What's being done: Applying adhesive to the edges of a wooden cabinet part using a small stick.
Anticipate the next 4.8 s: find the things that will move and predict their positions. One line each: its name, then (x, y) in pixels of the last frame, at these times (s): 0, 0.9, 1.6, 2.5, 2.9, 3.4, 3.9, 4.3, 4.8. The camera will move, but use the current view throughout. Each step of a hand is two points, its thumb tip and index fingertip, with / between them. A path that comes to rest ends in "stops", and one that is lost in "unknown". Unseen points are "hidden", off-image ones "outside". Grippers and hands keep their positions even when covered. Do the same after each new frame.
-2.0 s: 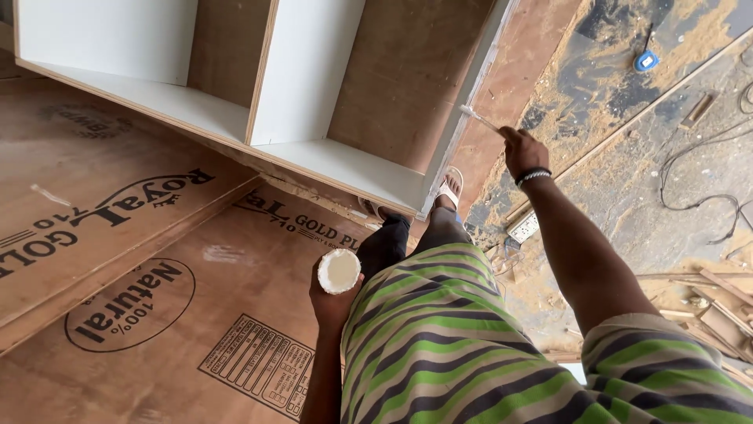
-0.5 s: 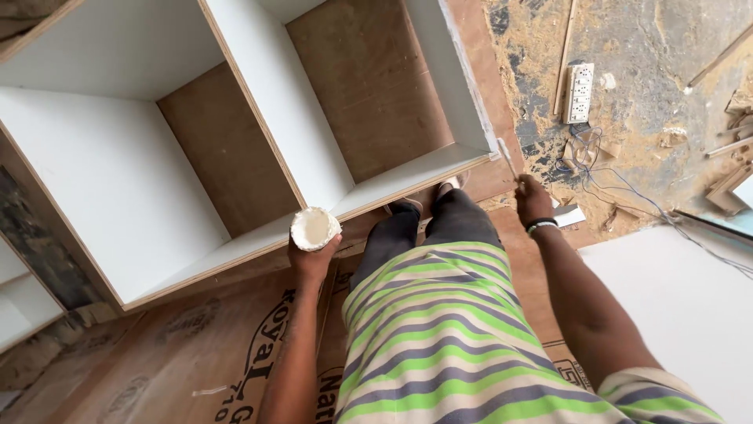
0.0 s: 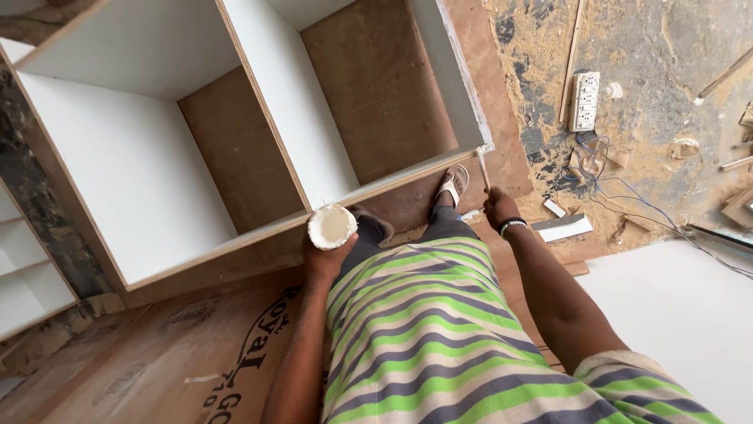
small white cup of adhesive: (332, 227) (301, 232) (326, 209) (331, 239) (319, 246) (301, 245) (234, 249) (209, 244) (275, 244)
small wooden glue stick: (485, 172) (319, 231) (359, 214) (481, 172) (477, 179) (461, 187) (437, 197) (437, 191) (466, 176)
left hand: (356, 238)/(334, 219) (303, 241)/(285, 209) (334, 227)/(314, 194) (346, 257)/(326, 221) (338, 261)/(316, 226) (316, 262)/(296, 229) (249, 265)/(234, 232) (229, 261)/(209, 231) (296, 259)/(275, 231)
right hand: (490, 196)/(489, 189) (324, 238)/(326, 238) (386, 225)/(379, 219) (485, 195)/(481, 191) (484, 201)/(481, 196) (466, 209)/(468, 204) (438, 216)/(443, 213) (439, 215)/(445, 210) (469, 199)/(471, 190)

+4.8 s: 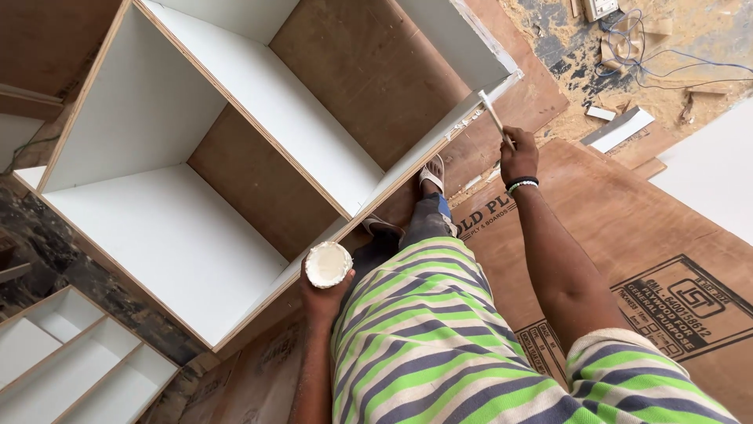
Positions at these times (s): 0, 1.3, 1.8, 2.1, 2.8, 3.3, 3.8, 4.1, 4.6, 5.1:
small white cup of adhesive: (327, 265) (351, 265) (355, 262) (354, 268) (349, 271) (347, 275) (349, 271) (354, 270) (347, 277) (312, 294)
small wooden glue stick: (494, 117) (484, 148) (475, 125) (461, 151) (488, 112) (485, 120) (477, 126) (465, 130) (450, 140) (472, 138)
left hand: (353, 272)/(321, 252) (377, 272)/(346, 253) (380, 270)/(348, 249) (380, 276)/(346, 253) (374, 277)/(340, 256) (373, 283)/(339, 262) (375, 277)/(342, 256) (380, 277)/(347, 255) (371, 284)/(342, 261) (333, 302)/(307, 279)
right hand: (507, 139)/(506, 129) (495, 170)/(496, 160) (486, 150)/(488, 139) (475, 173)/(476, 166) (493, 141)/(496, 132) (488, 150)/(491, 143) (489, 154)/(491, 145) (485, 153)/(483, 150) (459, 164)/(460, 160) (478, 161)/(476, 162)

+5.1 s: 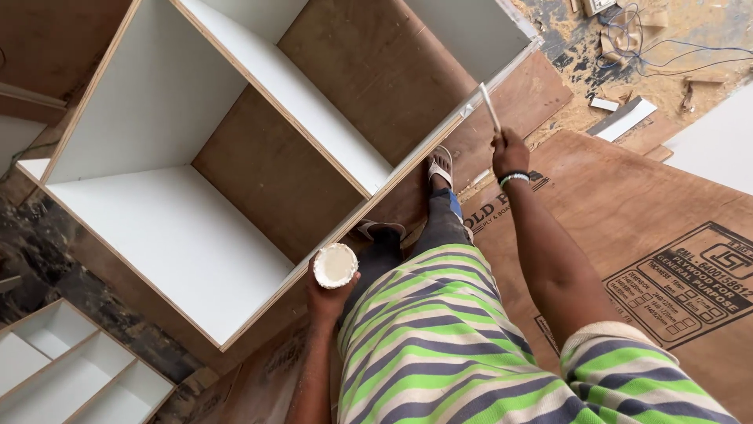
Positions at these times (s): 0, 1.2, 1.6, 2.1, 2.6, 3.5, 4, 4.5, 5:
small white cup of adhesive: (335, 266) (326, 275) (326, 277) (324, 284) (316, 291) (279, 307) (282, 273) (290, 260) (260, 276)
small wooden glue stick: (491, 110) (445, 140) (449, 165) (429, 152) (439, 154) (403, 180) (326, 220) (300, 250) (276, 286)
left hand: (358, 273)/(329, 251) (350, 279)/(320, 255) (350, 281)/(322, 262) (348, 289)/(320, 269) (339, 296)/(314, 279) (301, 313)/(274, 294) (298, 278)/(264, 268) (296, 267)/(263, 252) (270, 288)/(236, 267)
right hand: (497, 132)/(495, 134) (455, 163)/(458, 162) (457, 186)/(460, 183) (435, 177)/(438, 176) (443, 177)/(446, 177) (409, 205)/(412, 204) (353, 219)/(344, 201) (311, 240)/(309, 237) (302, 291)/(304, 281)

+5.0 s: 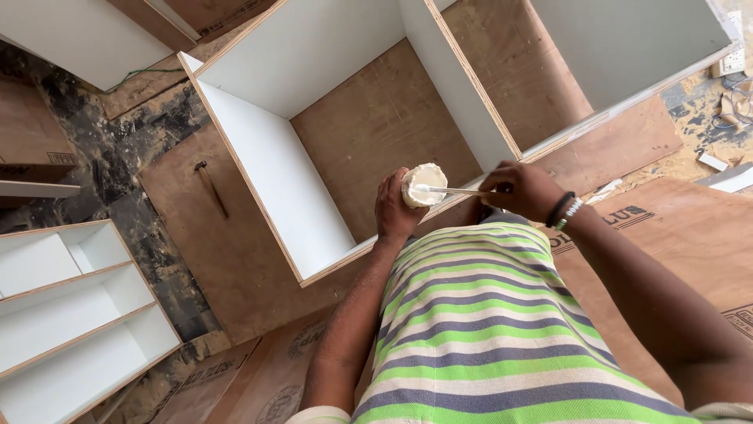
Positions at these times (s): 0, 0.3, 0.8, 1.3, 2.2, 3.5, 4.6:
small white cup of adhesive: (424, 186) (442, 181) (457, 190) (441, 212) (400, 229) (423, 241) (424, 246)
small wooden glue stick: (453, 191) (474, 190) (554, 149) (567, 163) (529, 176) (568, 157) (583, 142)
left hand: (426, 202)/(406, 170) (447, 200)/(429, 167) (472, 207)/(452, 176) (458, 229)/(433, 200) (416, 246)/(397, 215) (446, 252)/(418, 229) (446, 258)/(417, 238)
right hand: (484, 198)/(484, 192) (506, 197)/(498, 191) (568, 174)/(560, 176) (572, 181)/(571, 183) (536, 195)/(536, 194) (564, 181)/(564, 176) (577, 167)/(572, 166)

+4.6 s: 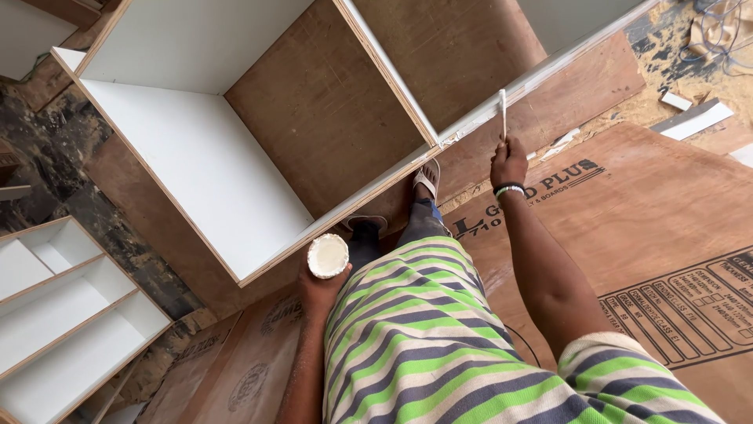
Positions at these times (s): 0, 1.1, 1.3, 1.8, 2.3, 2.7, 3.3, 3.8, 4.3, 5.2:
small white cup of adhesive: (328, 256) (323, 260) (321, 259) (315, 261) (297, 268) (284, 280) (286, 284) (263, 296) (245, 302) (231, 307)
small wooden glue stick: (504, 114) (445, 160) (443, 173) (436, 158) (450, 161) (425, 175) (403, 183) (399, 206) (390, 209) (379, 198)
left hand: (351, 266)/(322, 247) (346, 270)/(317, 246) (345, 269)/(314, 246) (337, 272)/(308, 247) (319, 278)/(291, 254) (305, 291)/(277, 269) (307, 294)/(278, 270) (283, 306)/(258, 284) (264, 312)/(241, 289) (251, 314)/(230, 297)
right hand: (498, 143)/(494, 141) (450, 181)/(454, 180) (454, 193)/(455, 191) (438, 180)/(438, 176) (452, 182)/(452, 178) (427, 195)/(430, 190) (410, 204)/(413, 204) (406, 226)/(409, 219) (396, 231)/(398, 228) (389, 222)/(392, 215)

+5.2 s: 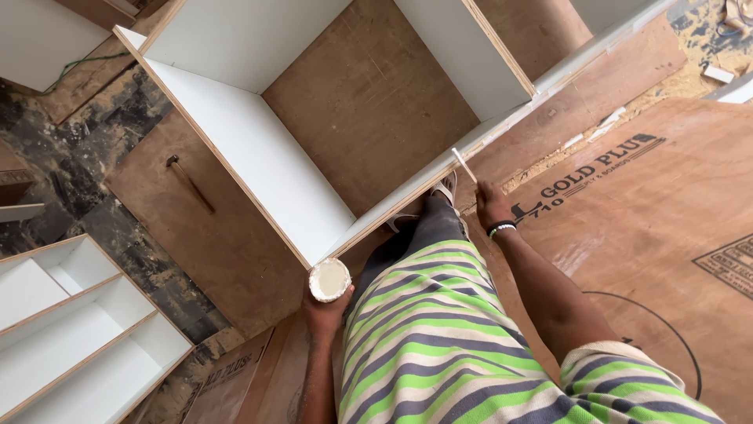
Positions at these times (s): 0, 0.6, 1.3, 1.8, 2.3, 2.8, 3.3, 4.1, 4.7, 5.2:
small white cup of adhesive: (329, 280) (356, 241) (329, 232) (286, 260) (327, 227) (371, 216) (373, 230) (357, 249) (359, 255) (360, 258)
small wooden glue stick: (465, 166) (498, 154) (344, 229) (311, 273) (364, 218) (450, 183) (475, 173) (484, 162) (447, 199) (447, 184)
left hand: (352, 287)/(326, 270) (380, 250)/(350, 227) (327, 244)/(307, 212) (291, 270)/(267, 245) (336, 238)/(308, 212) (383, 234)/(360, 200) (391, 253)/(371, 219) (376, 267)/(352, 237) (379, 273)/(354, 241) (379, 276)/(353, 245)
right hand: (477, 190)/(478, 183) (495, 180)/(495, 175) (349, 230)/(350, 224) (329, 283)/(333, 274) (391, 230)/(385, 225) (465, 205)/(458, 200) (478, 198)/(482, 194) (488, 190)/(490, 186) (460, 216)/(461, 216) (457, 206)/(458, 205)

